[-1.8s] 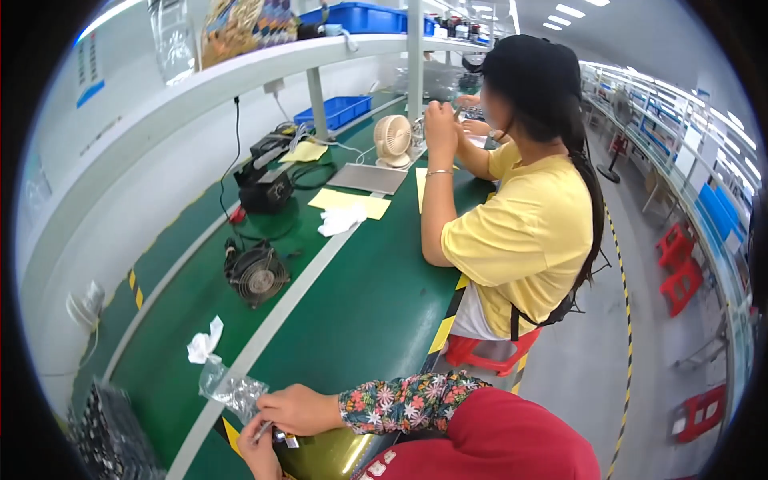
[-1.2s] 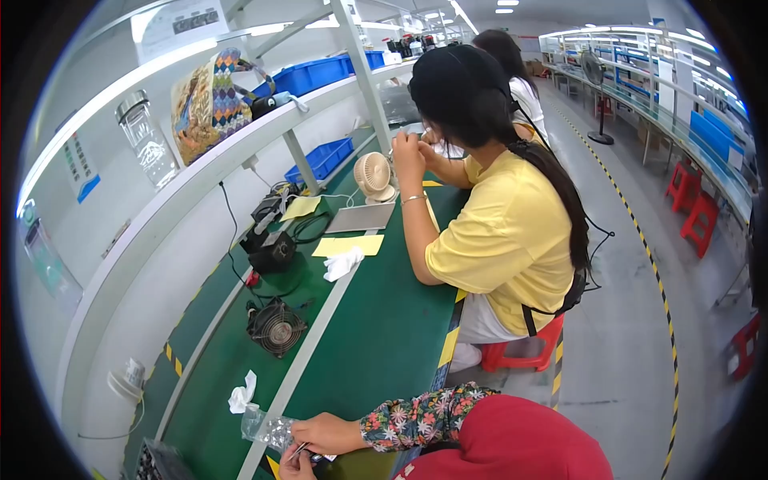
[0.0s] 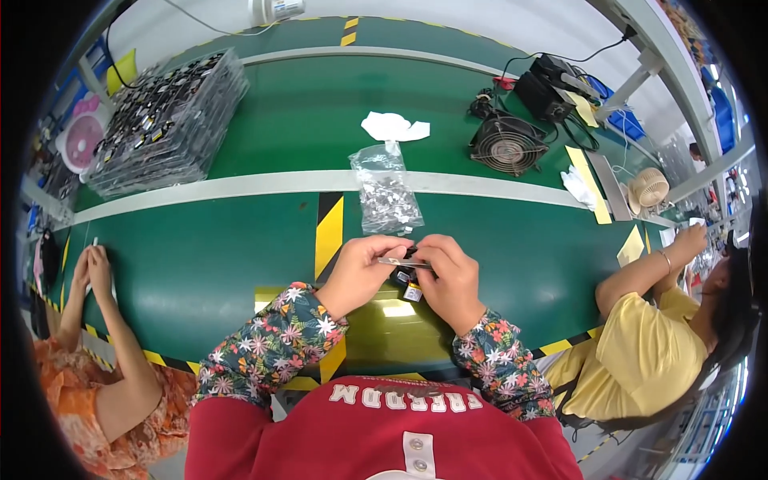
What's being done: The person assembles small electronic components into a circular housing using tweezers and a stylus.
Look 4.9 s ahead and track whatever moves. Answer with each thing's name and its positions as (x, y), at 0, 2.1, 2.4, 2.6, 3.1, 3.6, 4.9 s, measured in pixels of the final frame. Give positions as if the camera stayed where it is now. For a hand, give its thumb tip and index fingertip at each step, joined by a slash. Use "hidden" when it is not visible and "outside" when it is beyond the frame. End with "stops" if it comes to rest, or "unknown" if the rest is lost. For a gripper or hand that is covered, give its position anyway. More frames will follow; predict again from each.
metal tweezers: (404, 263) (407, 265) (482, 214) (485, 222) (407, 225) (412, 242) (408, 253)
black circular housing with battery: (406, 274) (405, 281) (407, 289) (404, 293) (402, 291) (415, 300) (397, 272)
left hand: (409, 253)/(417, 245) (414, 267)/(418, 261) (414, 276)/(418, 271) (412, 280)/(418, 275) (412, 283)/(420, 274) (426, 293)/(431, 284) (401, 259)/(404, 249)
right hand: (427, 263)/(427, 257) (427, 265)/(426, 258) (467, 227)/(456, 238) (485, 216)/(465, 229) (407, 235)/(411, 225) (425, 241)/(421, 235) (413, 255)/(414, 248)

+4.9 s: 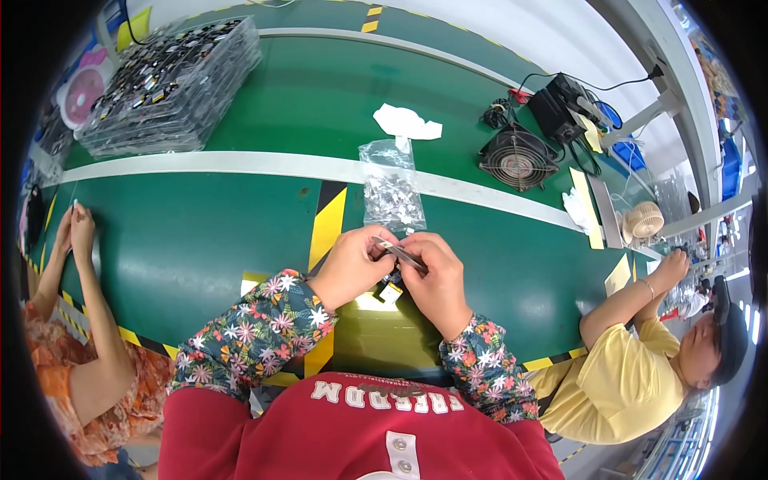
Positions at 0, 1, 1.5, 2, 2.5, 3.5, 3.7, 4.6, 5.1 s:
metal tweezers: (406, 256) (508, 233) (488, 343) (477, 347) (472, 354) (499, 317) (495, 292) (454, 279) (452, 277)
black circular housing with battery: (391, 274) (395, 281) (410, 331) (410, 336) (412, 336) (407, 324) (408, 326) (406, 334) (405, 334)
small piece of amber tape: hidden hidden hidden hidden hidden (445, 312) (437, 312) (419, 324) hidden
left hand: (396, 261)/(400, 250) (404, 272)/(413, 262) (420, 326)/(429, 319) (421, 330)/(429, 324) (422, 331)/(428, 324) (420, 318)/(428, 312) (416, 318)/(428, 314) (411, 324)/(426, 324) (411, 323)/(423, 326)
right hand: (411, 258)/(413, 252) (504, 231)/(486, 236) (479, 335)/(472, 326) (471, 340)/(467, 331) (465, 343)/(464, 333) (503, 314)/(505, 304) (497, 291)/(495, 279) (446, 287)/(444, 275) unknown

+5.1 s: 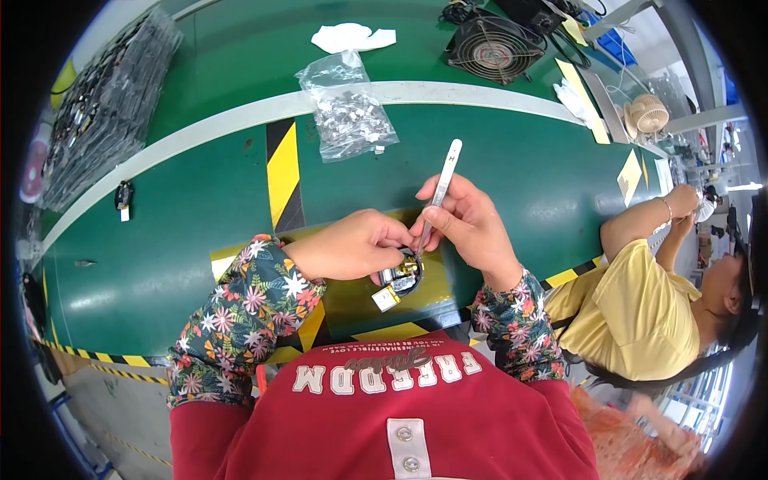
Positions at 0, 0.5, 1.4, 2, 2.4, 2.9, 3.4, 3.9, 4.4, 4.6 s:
metal tweezers: (441, 194) (437, 192) (432, 189) (478, 174) (462, 168) (407, 193) (384, 193) (411, 183) stops
black circular housing with battery: (402, 271) (402, 272) (401, 269) (399, 254) (408, 231) (399, 215) (380, 224) (394, 214) stops
left hand: (406, 258)/(421, 257) (413, 263)/(421, 262) (412, 265)/(423, 256) (411, 243)/(422, 233) (406, 222)/(416, 207) (377, 207)/(387, 191) (374, 211)/(381, 195) (393, 206)/(405, 189) stops

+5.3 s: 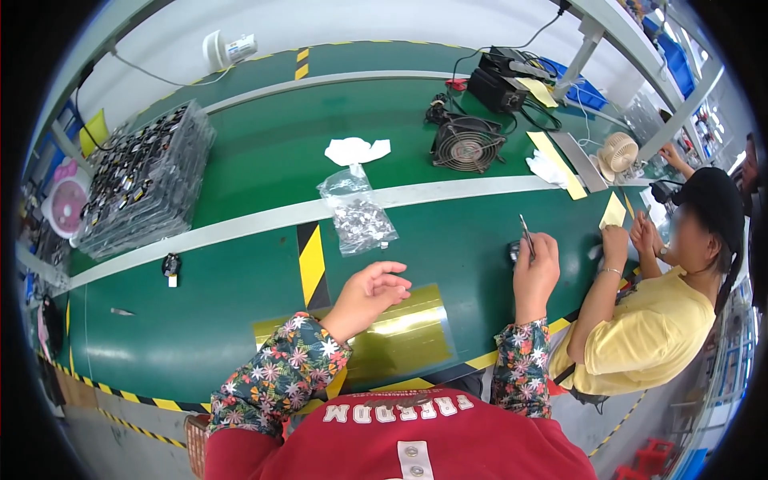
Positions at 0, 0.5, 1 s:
metal tweezers: (528, 239) (412, 267) (413, 269)
black circular housing with battery: (515, 252) (541, 256) hidden
left hand: (408, 290)/(411, 269) (415, 314)/(416, 308) (210, 243)/(209, 241)
right hand: (527, 242)/(529, 239) (426, 271)/(423, 265) (430, 270)/(429, 266)

